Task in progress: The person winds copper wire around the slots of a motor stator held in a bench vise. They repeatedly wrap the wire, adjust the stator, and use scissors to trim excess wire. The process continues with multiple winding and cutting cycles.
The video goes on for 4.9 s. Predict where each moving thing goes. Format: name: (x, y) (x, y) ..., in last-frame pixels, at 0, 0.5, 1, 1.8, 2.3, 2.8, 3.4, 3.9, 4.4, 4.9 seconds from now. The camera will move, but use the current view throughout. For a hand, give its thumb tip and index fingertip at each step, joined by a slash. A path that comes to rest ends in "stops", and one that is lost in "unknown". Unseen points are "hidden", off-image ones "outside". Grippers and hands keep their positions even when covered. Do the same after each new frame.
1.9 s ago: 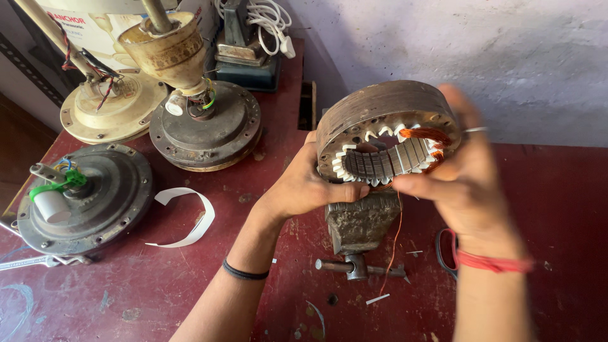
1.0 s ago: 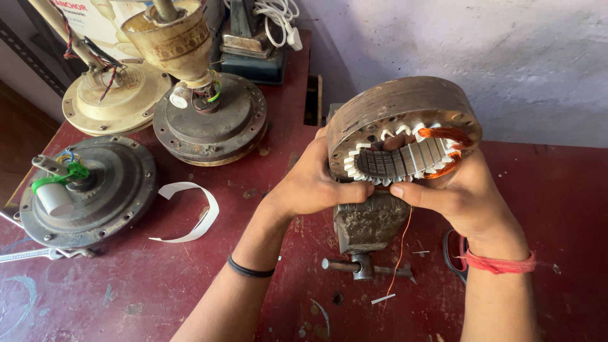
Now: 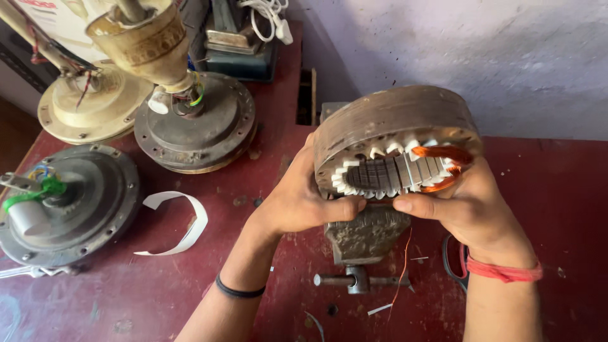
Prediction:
thin copper wire: (407, 252) (405, 250) (424, 331) (427, 340) outside (413, 308) (412, 340) (406, 263) (395, 319) (377, 328)
left hand: (359, 203)/(357, 121) (360, 206)/(361, 141) (370, 232)/(369, 168) (372, 209)/(371, 149) (372, 207)/(354, 125) (377, 211)/(361, 125) (377, 207)/(365, 137) (376, 203)/(374, 154) (377, 206)/(375, 161) (366, 227)/(332, 147)
right hand: (404, 203)/(405, 141) (407, 202)/(406, 152) (409, 233)/(417, 169) (421, 337)/(415, 336) (451, 232)/(502, 129) (409, 206)/(427, 132) (408, 210)/(441, 152) (401, 268)/(402, 258) outside outside

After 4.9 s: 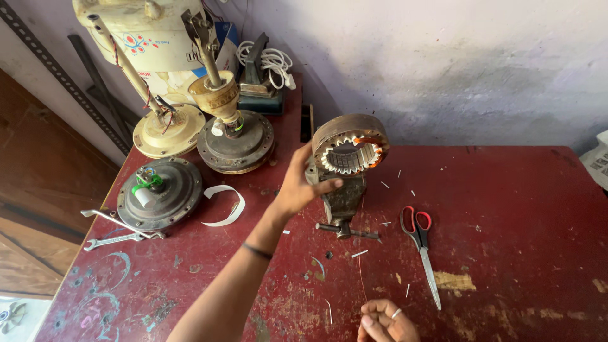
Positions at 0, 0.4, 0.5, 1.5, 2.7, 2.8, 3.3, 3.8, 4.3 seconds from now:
thin copper wire: (361, 276) (359, 282) (359, 283) (389, 222) (361, 219) (362, 218) (356, 225) (381, 237) (369, 207)
left hand: (336, 182)/(318, 146) (363, 221)/(371, 200) (366, 220)/(373, 201) (354, 195)/(350, 188) (318, 113)/(345, 144) (328, 110)/(351, 144) (330, 115)/(352, 135) (311, 122)/(337, 142) (330, 177)/(335, 157)
right hand: (364, 316)/(364, 312) (361, 311)/(361, 312) (363, 308)/(363, 311) (386, 178)/(389, 177) (363, 160)/(367, 170) (363, 160)/(367, 171) (362, 227)/(356, 233) (373, 177)/(369, 180) (365, 184)/(364, 187)

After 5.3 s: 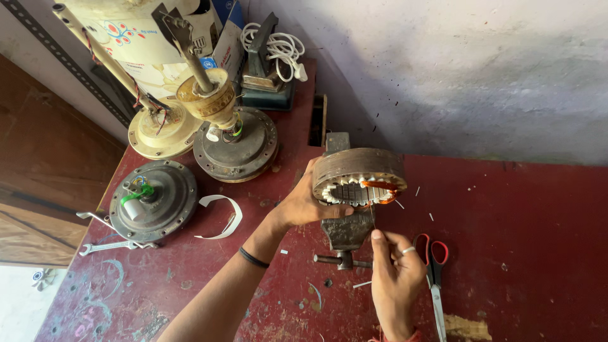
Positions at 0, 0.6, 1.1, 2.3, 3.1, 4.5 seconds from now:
thin copper wire: (373, 230) (365, 240) (365, 218) (367, 309) (373, 315) (369, 245)
left hand: (349, 216)/(342, 158) (351, 216)/(342, 156) (346, 216)/(343, 158) (345, 217)/(341, 161) (343, 212)/(340, 172) (343, 209)/(343, 170)
right hand: (377, 237)/(374, 238) (365, 251)/(363, 256) (359, 219)/(373, 214) (360, 208)/(376, 159) (358, 212)/(368, 170) (367, 247)/(365, 246)

